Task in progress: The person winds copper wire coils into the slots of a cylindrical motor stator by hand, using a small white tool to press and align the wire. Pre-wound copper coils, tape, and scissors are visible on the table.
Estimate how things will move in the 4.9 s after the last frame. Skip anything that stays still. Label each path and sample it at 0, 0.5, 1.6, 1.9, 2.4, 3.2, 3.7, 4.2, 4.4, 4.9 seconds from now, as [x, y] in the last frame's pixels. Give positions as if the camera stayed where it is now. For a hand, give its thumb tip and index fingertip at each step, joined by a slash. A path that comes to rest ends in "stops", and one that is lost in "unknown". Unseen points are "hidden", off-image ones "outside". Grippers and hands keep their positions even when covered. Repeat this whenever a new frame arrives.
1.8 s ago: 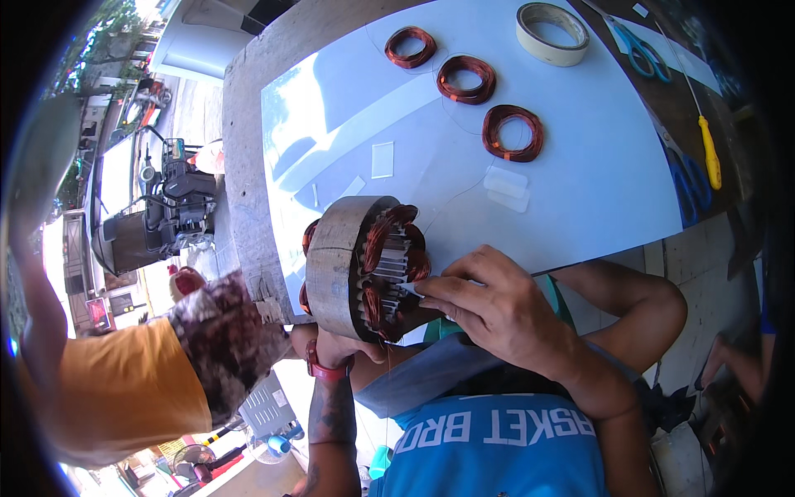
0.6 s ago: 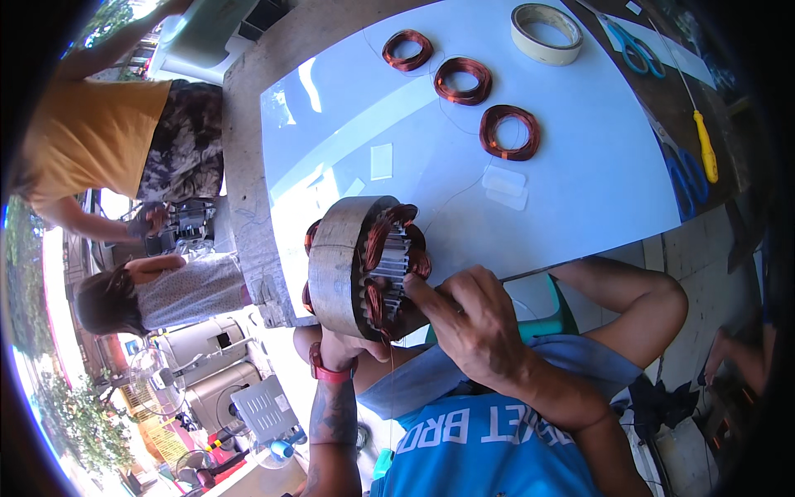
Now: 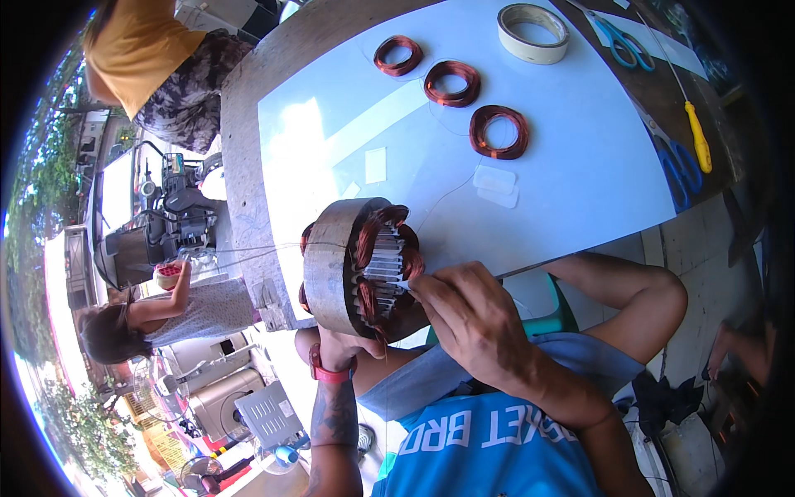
left hand: [381, 339]/[339, 276] [385, 343]/[337, 274] [369, 327]/[335, 264] unknown
right hand: [431, 301]/[419, 279] [421, 297]/[408, 276] [429, 295]/[416, 283] [420, 304]/[401, 292] [429, 299]/[413, 288] [420, 269]/[433, 218] [404, 256]/[411, 218] [405, 254]/[416, 225] [412, 258]/[417, 224] [410, 130]/[400, 112]

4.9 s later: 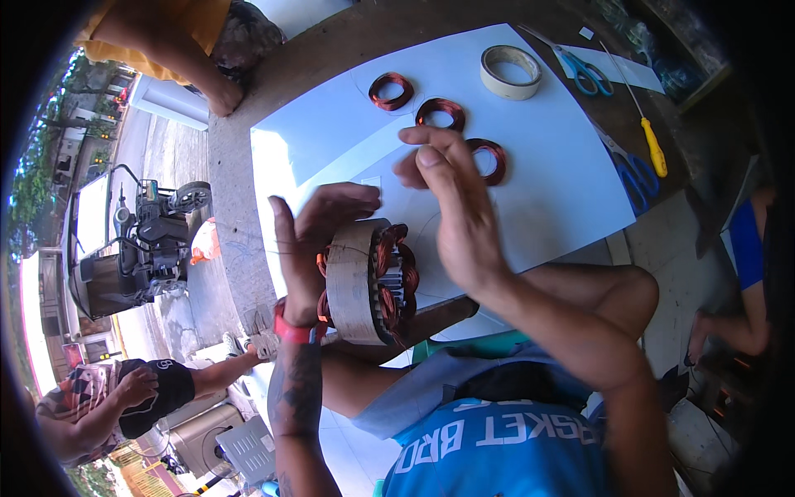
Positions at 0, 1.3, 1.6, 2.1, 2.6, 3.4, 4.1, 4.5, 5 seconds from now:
small white insulation strip: hidden [334, 245] [349, 293] [436, 390] [467, 373] [472, 346] stops
left hand: [263, 203]/[356, 202] [324, 279]/[316, 260] [362, 330]/[355, 302] [426, 369]/[429, 356] [452, 360]/[472, 345] [465, 358]/[457, 337] [466, 360]/[462, 347] stops
right hand: [417, 160]/[402, 144] [520, 173]/[513, 175] [512, 247]/[515, 232] [452, 387]/[434, 370] [474, 349]/[482, 337] [482, 355]/[476, 333] [483, 354]/[482, 340] stops

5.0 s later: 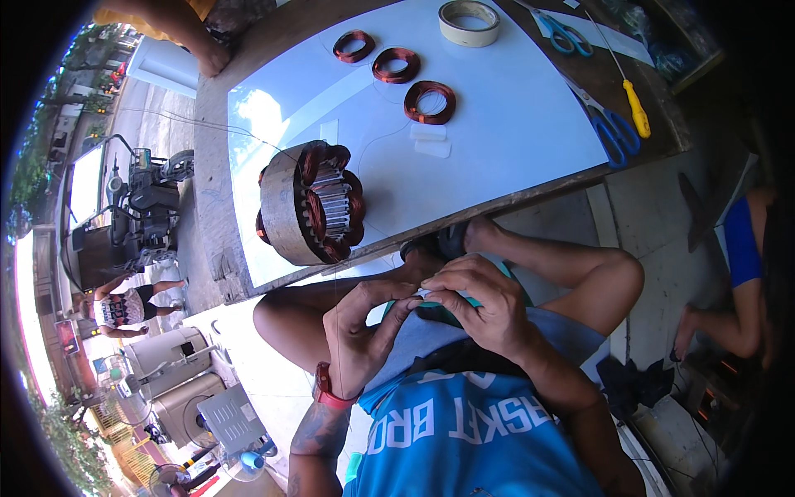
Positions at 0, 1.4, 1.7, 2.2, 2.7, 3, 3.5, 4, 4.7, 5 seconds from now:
small white insulation strip: [422, 292] [367, 184] [366, 186] [365, 192] [354, 194] [350, 195] [346, 196] hidden hidden hidden
left hand: [411, 304]/[407, 293] [291, 240]/[260, 209] [272, 213]/[266, 184] [318, 197]/[326, 167] [296, 190]/[317, 163] [308, 194]/[319, 166] [308, 195]/[319, 164] [316, 198]/[324, 160] [328, 218]/[317, 171] [290, 184]/[307, 158]
right hand: [430, 299]/[429, 283] [353, 205]/[362, 182] [351, 209]/[361, 183] [377, 207]/[375, 185] [370, 209]/[370, 194] [366, 202]/[366, 191] [364, 203]/[364, 193] [378, 221]/[367, 192] [373, 234]/[362, 203] [367, 205]/[365, 190]

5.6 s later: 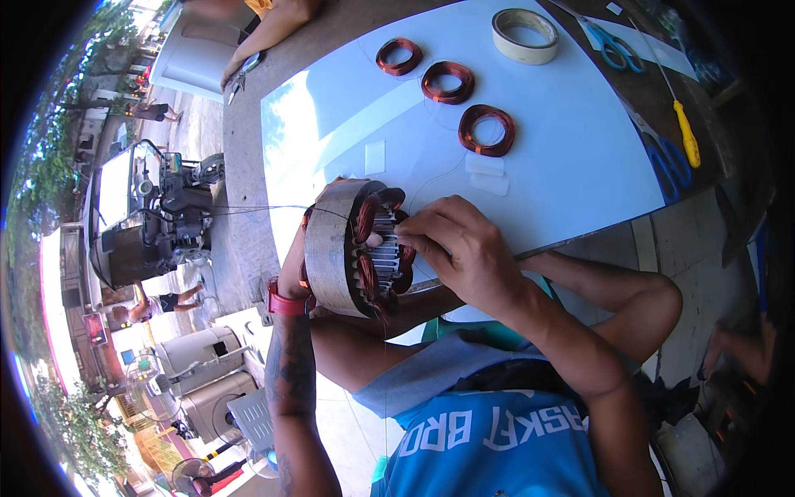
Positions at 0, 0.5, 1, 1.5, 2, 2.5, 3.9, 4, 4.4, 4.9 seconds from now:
motor stator with copper windings: [356, 248] [356, 250] [355, 249] [354, 247] [354, 247] [354, 247] [355, 243] [354, 239] [341, 241] [353, 242]
left hand: [373, 236]/[362, 180] [386, 239]/[385, 197] [368, 233]/[368, 196] [268, 168]/[352, 132] [277, 163]/[347, 133] [295, 177]/[333, 153] [300, 274]/[287, 205] [287, 251]/[291, 197] [275, 237]/[286, 183] [294, 198]/[314, 167]
right hand: [414, 240]/[407, 227] [426, 269]/[408, 238] [433, 273]/[411, 242] [412, 132]/[383, 116] [406, 153]/[380, 129] [428, 262]/[421, 240] [497, 176]/[484, 172] [455, 203]/[459, 191] [416, 265]/[431, 228] [424, 262]/[435, 232]

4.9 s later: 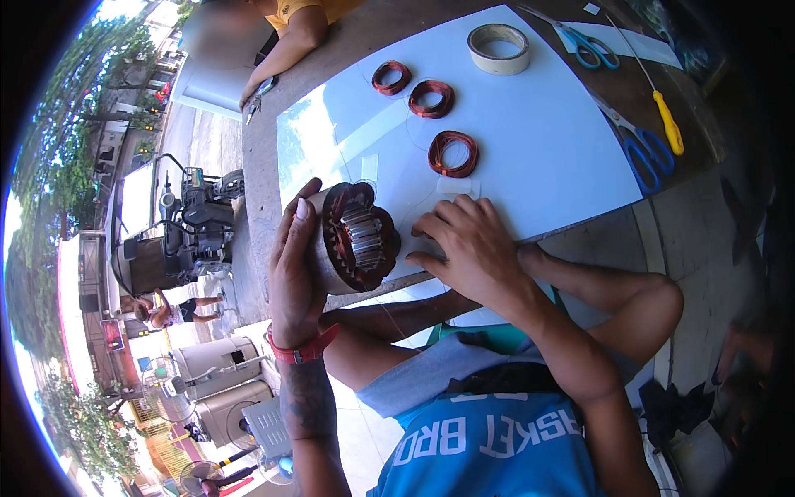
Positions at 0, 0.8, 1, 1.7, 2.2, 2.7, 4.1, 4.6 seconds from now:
motor stator with copper windings: [347, 239] [349, 253] [351, 260] [347, 241] [342, 238] [349, 246] [356, 242] [343, 252]
small white insulation strip: [455, 186] [455, 186] [455, 186] [455, 186] [455, 186] [455, 186] [455, 186] [456, 165]
left hand: [297, 202]/[317, 178] [357, 314]/[340, 255] [359, 322]/[340, 260] [311, 274]/[315, 195] [306, 265]/[308, 191] [308, 271]/[310, 198] [318, 132]/[317, 127] [325, 279]/[324, 259]
right hand: [416, 262]/[425, 234] [422, 282]/[391, 266] [433, 279]/[389, 261] [394, 257]/[414, 266] [396, 240]/[420, 235] [393, 236]/[396, 212] [480, 187]/[486, 168] [471, 174]/[477, 161]

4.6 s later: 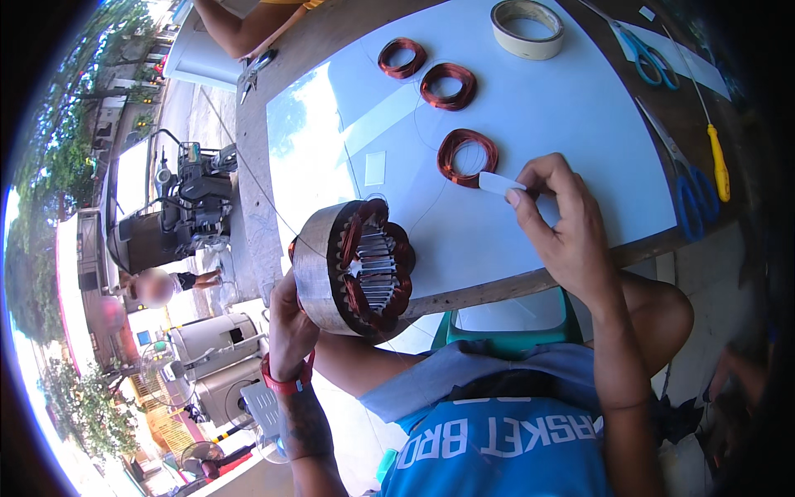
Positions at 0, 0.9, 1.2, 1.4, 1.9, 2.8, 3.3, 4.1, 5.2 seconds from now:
small white insulation strip: [501, 185] [484, 209] [422, 271] [395, 261] [404, 263] [413, 265] [390, 270] stops
left hand: [332, 294]/[330, 270] [353, 304]/[311, 255] [355, 298]/[321, 241] [358, 303]/[322, 239] [354, 299]/[331, 251] [373, 297]/[365, 237] [339, 295]/[329, 254] [349, 302]/[330, 248] [354, 298]/[334, 242]
right hand: [513, 194]/[522, 179] [500, 212]/[500, 188] [432, 266]/[428, 244] [409, 268]/[416, 252] [426, 274]/[435, 267] [437, 264]/[433, 246] [419, 277]/[424, 263] [410, 283]/[413, 265] [416, 286]/[429, 277]

